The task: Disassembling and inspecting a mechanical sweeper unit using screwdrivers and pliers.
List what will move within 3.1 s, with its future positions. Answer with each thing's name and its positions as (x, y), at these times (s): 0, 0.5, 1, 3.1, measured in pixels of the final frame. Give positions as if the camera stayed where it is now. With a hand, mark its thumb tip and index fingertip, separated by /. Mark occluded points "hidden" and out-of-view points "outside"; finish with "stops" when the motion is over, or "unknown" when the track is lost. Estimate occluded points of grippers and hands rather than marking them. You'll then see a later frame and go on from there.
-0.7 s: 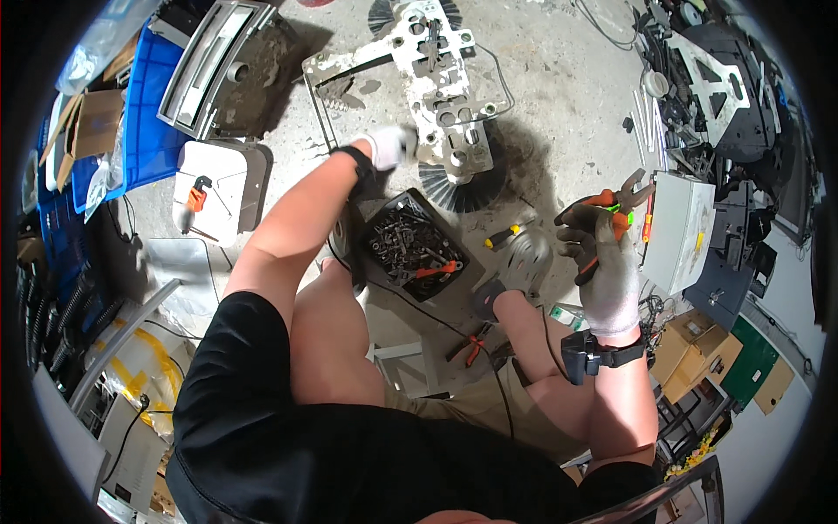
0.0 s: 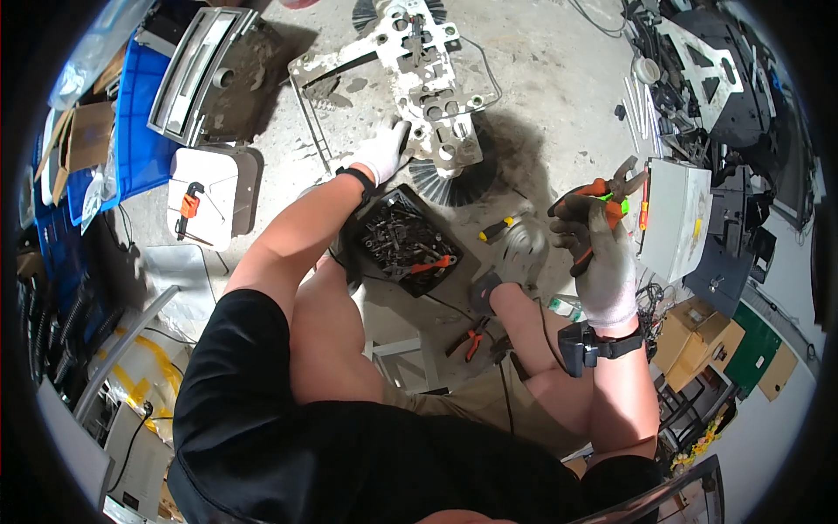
orange and black combination pliers: (602, 196) (613, 201) (614, 201) (610, 175)
left hand: (409, 151)/(406, 128) (417, 187)/(433, 171) (374, 161)/(360, 138) (378, 69)/(380, 65)
right hand: (597, 209)/(577, 199) (607, 208)/(581, 204) (606, 212)/(582, 206) (604, 180)/(581, 180)

